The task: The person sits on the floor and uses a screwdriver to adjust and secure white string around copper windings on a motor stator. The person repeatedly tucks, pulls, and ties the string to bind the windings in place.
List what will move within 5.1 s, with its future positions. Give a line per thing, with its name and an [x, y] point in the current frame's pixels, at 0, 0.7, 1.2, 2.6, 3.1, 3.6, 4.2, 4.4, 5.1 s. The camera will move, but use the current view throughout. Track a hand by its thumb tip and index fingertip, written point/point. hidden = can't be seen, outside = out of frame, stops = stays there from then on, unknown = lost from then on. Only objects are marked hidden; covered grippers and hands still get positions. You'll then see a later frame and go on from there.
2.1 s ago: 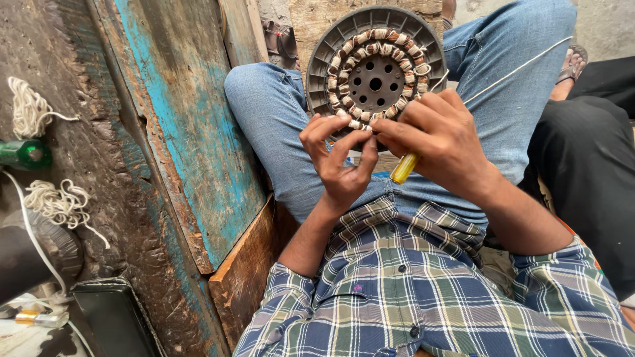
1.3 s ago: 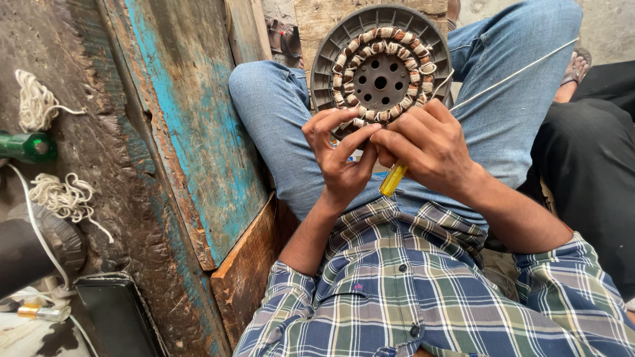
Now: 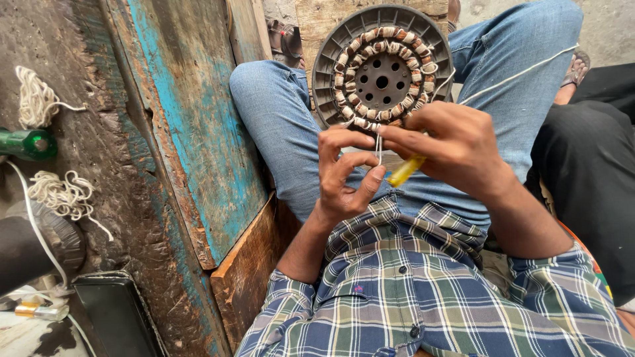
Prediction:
yellow-handled screwdriver: [408, 169] [428, 175] [482, 268] [425, 172] [410, 164] [464, 210] [513, 164] [424, 148] [384, 149]
white binding string: [379, 149] [367, 146] [399, 192] [387, 137] [386, 135] [407, 170] [393, 174] [442, 194] [432, 201]
left hand: [378, 169]/[372, 164] [374, 173]/[377, 158] [401, 172]/[398, 143] [384, 136]/[381, 127] [373, 138]/[368, 133] [393, 163]/[382, 156] [423, 245]/[416, 223] [370, 181]/[357, 169] [345, 129]/[339, 122]
right hand: [391, 150]/[384, 133] [387, 150]/[393, 128] [434, 252]/[420, 238] [398, 151]/[403, 141] [391, 141]/[398, 135] [415, 221]/[438, 213] [475, 166]/[449, 146] [395, 136]/[395, 121] [377, 133]/[382, 125]

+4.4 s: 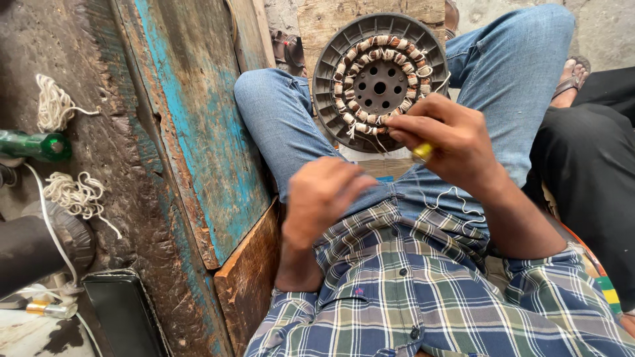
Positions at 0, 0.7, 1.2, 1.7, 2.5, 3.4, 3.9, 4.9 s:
yellow-handled screwdriver: [424, 151] [384, 152] [411, 160] [399, 160] [456, 158] [429, 152] [437, 160] [442, 155]
white binding string: [442, 196] [432, 203] [425, 195] [426, 197] [426, 194] [428, 195] [417, 185] [422, 191]
left hand: [371, 184]/[358, 172] [346, 134]/[340, 126] [346, 127]/[330, 112] [346, 132]/[342, 126] [379, 140]/[377, 123] [377, 137]/[373, 135] [367, 142]/[356, 133] [369, 137]/[367, 134]
right hand: [395, 139]/[395, 125] [377, 137]/[382, 129] [389, 141]/[393, 130] [379, 142]/[375, 128] [475, 180]/[430, 132] [411, 158]/[422, 141] [417, 164]/[427, 148] [424, 156]/[432, 143]

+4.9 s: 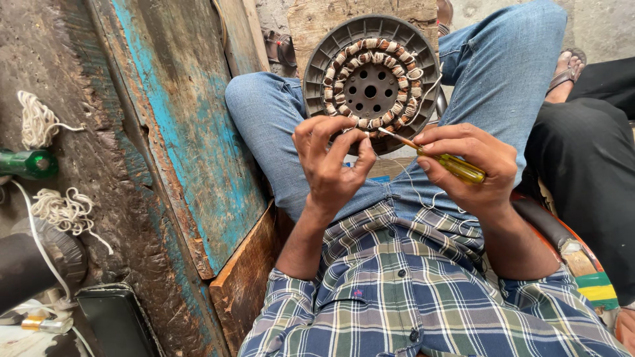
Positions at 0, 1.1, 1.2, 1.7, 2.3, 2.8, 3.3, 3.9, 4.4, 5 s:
yellow-handled screwdriver: [437, 157] [462, 128] [464, 126] [421, 204] [500, 215] [493, 204] [567, 185] [489, 165] [463, 173] [430, 142]
white binding string: [417, 193] [418, 198] [422, 207] [385, 171] [437, 214] [454, 159] [429, 180] [428, 178] [425, 176] [443, 208]
left hand: [363, 139]/[361, 136] [369, 155]/[362, 153] [368, 156]/[363, 154] [365, 154]/[371, 144] [366, 184]/[362, 185] [391, 185]/[398, 175] [371, 146]/[371, 134] [367, 141]/[359, 139] [377, 144]/[367, 143] [368, 147]/[349, 123]
right hand: [419, 157]/[426, 145] [378, 154]/[374, 130] [375, 152]/[365, 132] [392, 209]/[399, 202] [587, 344]/[543, 310] [429, 186]/[443, 179] [505, 184]/[514, 153] [448, 151]/[454, 137] [421, 162]/[424, 152] [372, 152]/[369, 136]

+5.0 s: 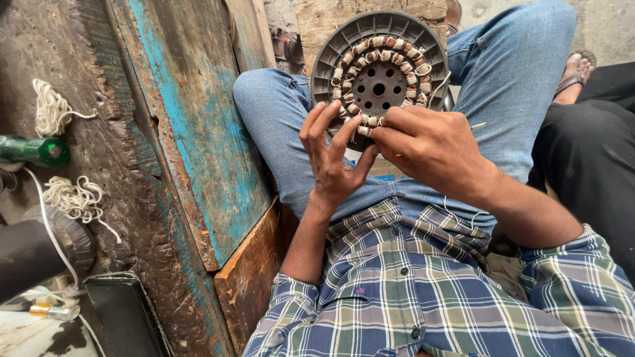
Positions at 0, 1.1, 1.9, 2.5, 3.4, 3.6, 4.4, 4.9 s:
yellow-handled screwdriver: [437, 140] hidden [514, 141] [508, 131] [441, 146] [436, 148] [443, 141] [445, 143]
white binding string: [449, 206] [447, 205] [445, 196] [446, 197] [444, 198] [446, 199] [439, 187] [439, 181]
left hand: [374, 144]/[356, 119] [400, 143]/[383, 135] [402, 141]/[384, 133] [400, 138]/[382, 131] [406, 139]/[406, 126] [406, 136]/[410, 122] [402, 133]/[406, 115] [405, 126]/[403, 116]
right hand: [378, 149]/[375, 133] [408, 136]/[411, 124] [411, 138]/[413, 124] [403, 130]/[420, 117] [412, 135]/[418, 128] [407, 138]/[415, 132] [412, 128]/[418, 123] [411, 134]/[419, 116]

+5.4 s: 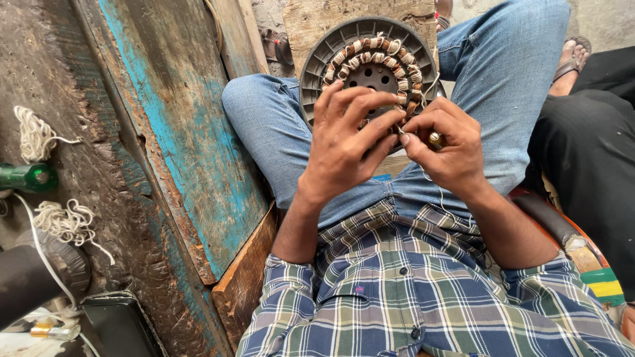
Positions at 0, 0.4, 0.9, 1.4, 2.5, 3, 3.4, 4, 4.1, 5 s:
yellow-handled screwdriver: [436, 138] [436, 138] [435, 139] [436, 139] [532, 163] [567, 140] [457, 160] [458, 151] [474, 149] hidden
white binding string: [435, 186] [437, 188] [439, 189] [438, 189] [468, 116] [477, 104] stops
left hand: [395, 135]/[398, 116] [397, 132]/[393, 124] [385, 128]/[387, 114] [407, 124]/[408, 111] [258, 17]/outside [393, 137]/[390, 113] [395, 134]/[389, 127] [379, 145]/[365, 134] [394, 142]/[378, 123] [388, 153]/[380, 146]
right hand: [404, 135]/[406, 129] [402, 134]/[407, 125] [405, 147]/[410, 144] [403, 148]/[410, 142] [605, 178]/[599, 166] [533, 122]/[549, 98] [468, 154]/[463, 127] [503, 159]/[504, 137] [508, 150]/[517, 131] [392, 146]/[384, 135]

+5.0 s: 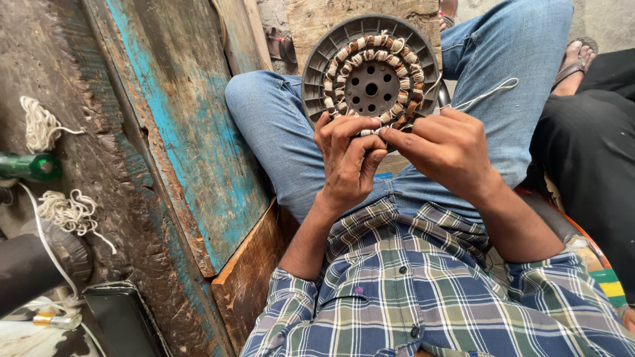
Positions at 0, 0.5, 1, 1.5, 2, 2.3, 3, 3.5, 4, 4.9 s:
yellow-handled screwdriver: hidden hidden hidden [448, 141] [446, 131] [420, 139] [465, 125] [428, 134] [445, 140] [420, 131]
white binding string: [476, 99] [433, 194] [474, 169] [451, 156] [451, 156] [451, 156] [443, 153] [411, 148] [420, 152] [392, 139]
left hand: [389, 150]/[381, 143] [378, 140]/[368, 118] [386, 142]/[382, 128] [384, 146]/[372, 137] [385, 139]/[381, 120] [387, 138]/[378, 118] [387, 128]/[386, 118] [378, 130]/[373, 116] [386, 131]/[385, 126] [374, 136]/[363, 123]
right hand: [393, 143]/[386, 132] [489, 297]/[489, 283] [466, 210]/[472, 197] [469, 131]/[461, 116] [476, 123]/[467, 115] [451, 139]/[443, 130] [455, 129]/[468, 108] [426, 143]/[435, 121] [439, 147]/[451, 130] [403, 145]/[408, 115]

